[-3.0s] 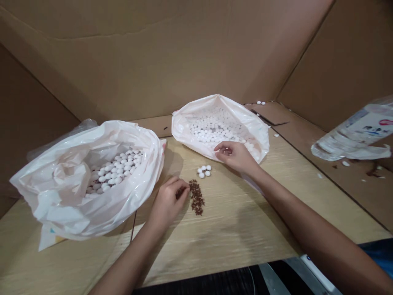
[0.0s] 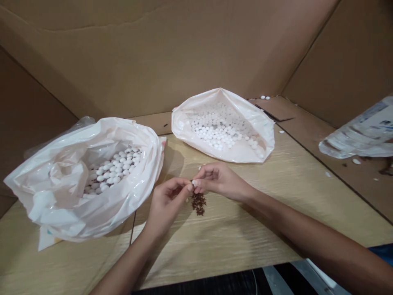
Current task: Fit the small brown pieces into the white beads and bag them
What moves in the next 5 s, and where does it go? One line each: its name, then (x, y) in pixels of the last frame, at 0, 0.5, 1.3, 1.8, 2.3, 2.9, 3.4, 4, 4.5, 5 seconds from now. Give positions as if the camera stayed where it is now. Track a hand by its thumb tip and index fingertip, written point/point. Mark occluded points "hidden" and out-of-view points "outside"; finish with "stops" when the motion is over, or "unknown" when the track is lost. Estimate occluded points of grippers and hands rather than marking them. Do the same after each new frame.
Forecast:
white bead: (195, 183) (194, 184) (211, 175) (207, 181) stops
white bead: hidden hidden hidden hidden hidden (200, 167) (195, 180) (195, 181) (194, 184) (213, 166)
left hand: (193, 186)/(194, 188) (193, 186)/(194, 188) (185, 186)/(191, 183) (188, 183)/(195, 182) (187, 185)/(194, 185) (191, 183)/(190, 183) (194, 184)/(194, 187) (194, 184)/(192, 186) (194, 185)/(190, 186) (187, 183)/(190, 178)
right hand: (192, 187)/(195, 186) (190, 190)/(195, 187) (214, 178)/(210, 178) (217, 170)/(210, 169) (219, 150)/(211, 146) (200, 166)/(198, 165) (193, 180)/(197, 183) (192, 182)/(197, 185) (190, 187)/(197, 189) (212, 168)/(214, 168)

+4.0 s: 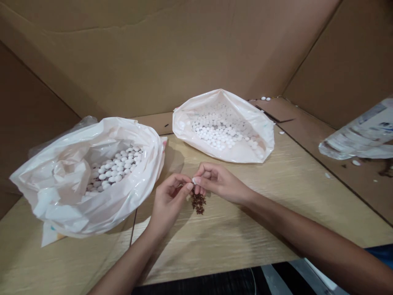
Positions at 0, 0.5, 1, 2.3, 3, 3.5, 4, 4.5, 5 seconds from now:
white bead: (195, 180) (196, 182) (215, 168) (221, 176) stops
white bead: hidden hidden hidden hidden (196, 174) (194, 179) stops
left hand: (194, 183)/(192, 185) (194, 184)/(190, 185) (187, 182)/(190, 178) (188, 183)/(189, 186) (193, 186)/(192, 184) stops
right hand: (192, 181)/(197, 184) (190, 185)/(197, 188) (212, 168)/(214, 168) (229, 147)/(228, 148) (196, 174)/(194, 173) (194, 179)/(193, 178) (193, 181)/(193, 180) (191, 185)/(193, 184) (193, 185)/(194, 183)

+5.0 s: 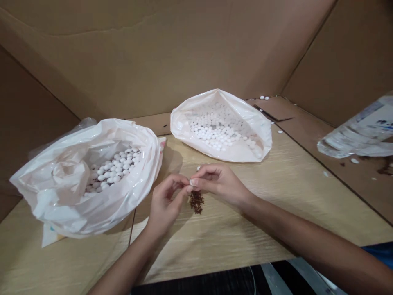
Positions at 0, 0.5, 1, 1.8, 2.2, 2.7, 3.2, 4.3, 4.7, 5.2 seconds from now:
white bead: (192, 182) (208, 163) (210, 165) (214, 168) stops
left hand: (192, 187)/(190, 186) (185, 184)/(192, 178) (189, 184)/(196, 181) (188, 185)/(192, 190) (186, 181)/(187, 184) (187, 180)/(187, 185) (187, 180)/(188, 184) (186, 187)/(192, 189) (188, 189)/(194, 190) (189, 185)/(192, 187)
right hand: (190, 185)/(192, 184) (208, 164)/(205, 163) (216, 165)/(208, 163) (226, 146)/(220, 147) (229, 148)/(223, 146) (211, 150)/(211, 148) (192, 184)/(192, 180) (192, 186)/(190, 187) (193, 187)/(192, 188) (193, 185)/(192, 184)

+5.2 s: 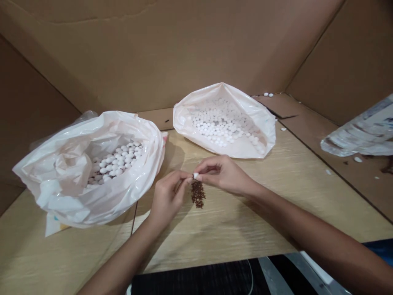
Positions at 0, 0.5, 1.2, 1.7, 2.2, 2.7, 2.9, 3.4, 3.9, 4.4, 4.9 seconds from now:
white bead: (196, 175) (200, 166) (199, 161) stops
white bead: hidden hidden hidden hidden hidden (188, 176) (187, 179) (188, 179) (190, 178) (193, 178) (210, 155)
left hand: (190, 180)/(193, 182) (189, 178)/(190, 181) (187, 178)/(189, 180) (186, 178)/(188, 180) (187, 177)/(188, 182) (182, 176)/(184, 181) (182, 178)/(184, 182) (184, 180)/(187, 184) (187, 181)/(191, 186) (190, 183)/(194, 187) (189, 183)/(201, 176)
right hand: (195, 179)/(193, 178) (200, 167)/(196, 164) (213, 157)/(205, 159) (237, 142)/(230, 139) (231, 139)/(229, 138) (190, 179)/(189, 177) (189, 182)/(190, 178) (189, 181)/(191, 178) (190, 179)/(193, 177) (191, 180)/(193, 178) (214, 155)/(209, 155)

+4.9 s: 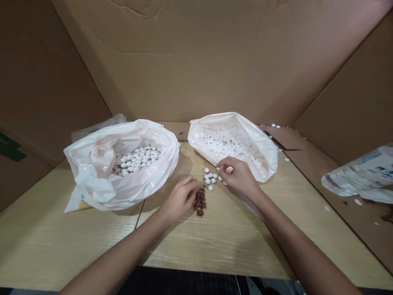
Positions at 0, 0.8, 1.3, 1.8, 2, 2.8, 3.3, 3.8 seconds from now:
white bead: (218, 168) (207, 162) stops
white bead: hidden hidden hidden hidden (212, 168) (202, 183) (201, 185) (201, 186)
right hand: (221, 170)/(216, 169) (233, 159)/(230, 160) (237, 161)/(233, 161) (230, 159)/(225, 157) (214, 166)/(211, 165) (203, 183)/(202, 180) (203, 184)/(200, 182) (202, 187)/(200, 183)

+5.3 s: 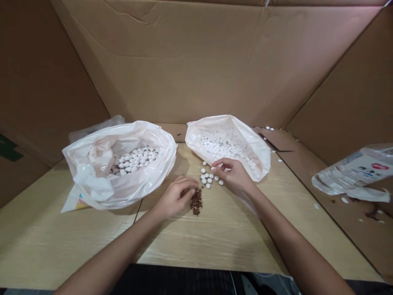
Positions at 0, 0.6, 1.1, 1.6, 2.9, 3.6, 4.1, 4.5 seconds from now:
white bead: hidden hidden hidden hidden (197, 188) (197, 189) (204, 174) (201, 176)
right hand: (213, 169)/(211, 168) (218, 168)/(211, 167) (230, 165)/(225, 164) (218, 163)/(216, 161) (197, 187)/(199, 191) (195, 188)/(197, 193) (204, 175)/(203, 175) (203, 178)/(200, 179)

